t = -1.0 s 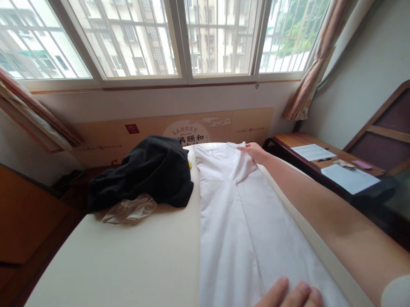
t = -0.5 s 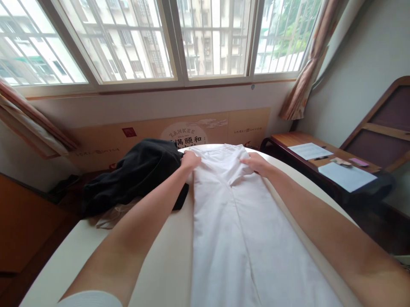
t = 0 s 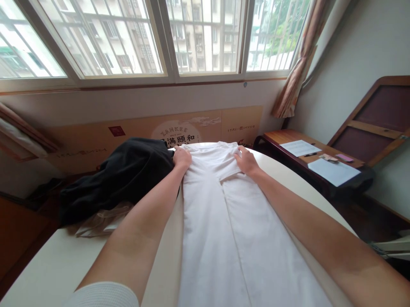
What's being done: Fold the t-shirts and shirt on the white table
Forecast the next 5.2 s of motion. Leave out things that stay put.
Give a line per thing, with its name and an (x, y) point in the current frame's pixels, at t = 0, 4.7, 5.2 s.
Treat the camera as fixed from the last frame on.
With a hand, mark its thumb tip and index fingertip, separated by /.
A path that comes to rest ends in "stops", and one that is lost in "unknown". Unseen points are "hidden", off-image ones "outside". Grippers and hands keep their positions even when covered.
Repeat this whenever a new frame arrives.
white shirt: (229, 222) (227, 235) (235, 250)
right hand: (235, 155)/(235, 151) (182, 268)/(176, 230) outside

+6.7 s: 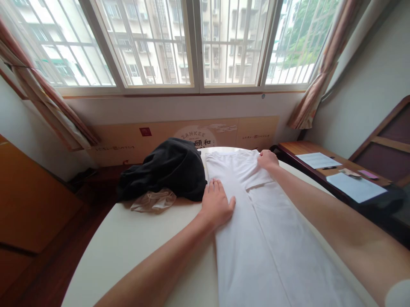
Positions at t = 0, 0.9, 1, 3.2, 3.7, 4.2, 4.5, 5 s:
white shirt: (258, 222) (256, 219) (256, 220) hidden (268, 218) (257, 207) (254, 201) (261, 205)
right hand: (260, 158)/(259, 158) (251, 159)/(254, 154) (249, 162)/(251, 157) unknown

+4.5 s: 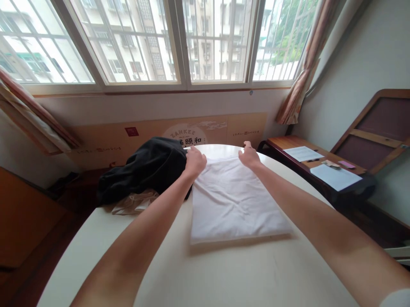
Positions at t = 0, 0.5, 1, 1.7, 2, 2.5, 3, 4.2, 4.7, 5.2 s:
white shirt: (234, 198) (238, 201) (238, 201) (238, 201) (238, 201) (238, 201) (238, 201) (238, 201) (238, 201) (246, 198)
left hand: (204, 156)/(198, 150) (228, 192)/(215, 178) (265, 274)/(257, 230) (279, 293)/(259, 235) (278, 292)/(259, 235) (277, 289)/(260, 236) (252, 241)/(244, 214) (238, 237)/(220, 211) (240, 239)/(221, 212) (242, 241)/(221, 213)
right hand: (239, 152)/(243, 145) (228, 180)/(229, 169) (237, 183)/(236, 170) (196, 176)/(194, 167) (206, 164)/(208, 157) (241, 159)/(240, 155) (248, 199)/(250, 184) (265, 176)/(270, 167) (250, 164)/(255, 158) (230, 185)/(232, 173)

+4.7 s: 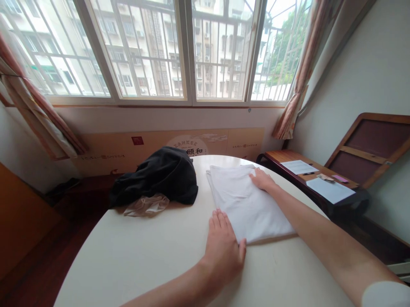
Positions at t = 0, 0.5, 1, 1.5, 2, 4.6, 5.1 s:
white shirt: (249, 201) (250, 200) (268, 194) (270, 193) (292, 206) stops
black t-shirt with pink lettering: (159, 177) (159, 177) (159, 177) (159, 177) (159, 177) (234, 215) (227, 213)
left hand: (243, 239)/(225, 215) (245, 240)/(226, 216) (248, 240)/(225, 215) (247, 241)/(226, 217) (180, 172)/(175, 169) (189, 190)/(187, 187) (178, 185)/(176, 186)
right hand: (250, 173)/(255, 169) (232, 192)/(234, 181) (249, 189)/(249, 179) (252, 188)/(251, 179) (256, 185)/(251, 183) (269, 176)/(267, 176) unknown

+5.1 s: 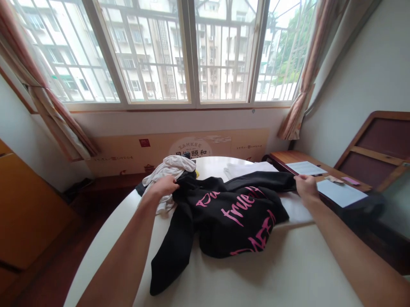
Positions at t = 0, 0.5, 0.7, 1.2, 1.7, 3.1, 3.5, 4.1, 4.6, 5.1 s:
black t-shirt with pink lettering: (227, 213) (220, 198) (226, 200) (228, 199) (224, 220) (212, 202) (214, 197) (214, 203) (217, 204) (217, 223)
left hand: (180, 185)/(178, 186) (179, 146)/(176, 143) (194, 153)/(190, 147) (214, 233)/(224, 222) (208, 233)/(199, 243) (221, 270)/(220, 252) (188, 215)/(199, 209) (166, 197)/(163, 204) (179, 232)/(190, 216) unknown

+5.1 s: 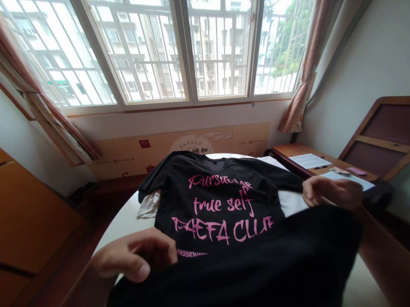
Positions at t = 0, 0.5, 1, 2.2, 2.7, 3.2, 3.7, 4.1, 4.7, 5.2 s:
right hand: (320, 178)/(304, 194) (270, 188)/(270, 185) (285, 178)/(290, 170) (281, 180)/(283, 174) (281, 162)/(285, 166) (271, 180)/(279, 179) unknown

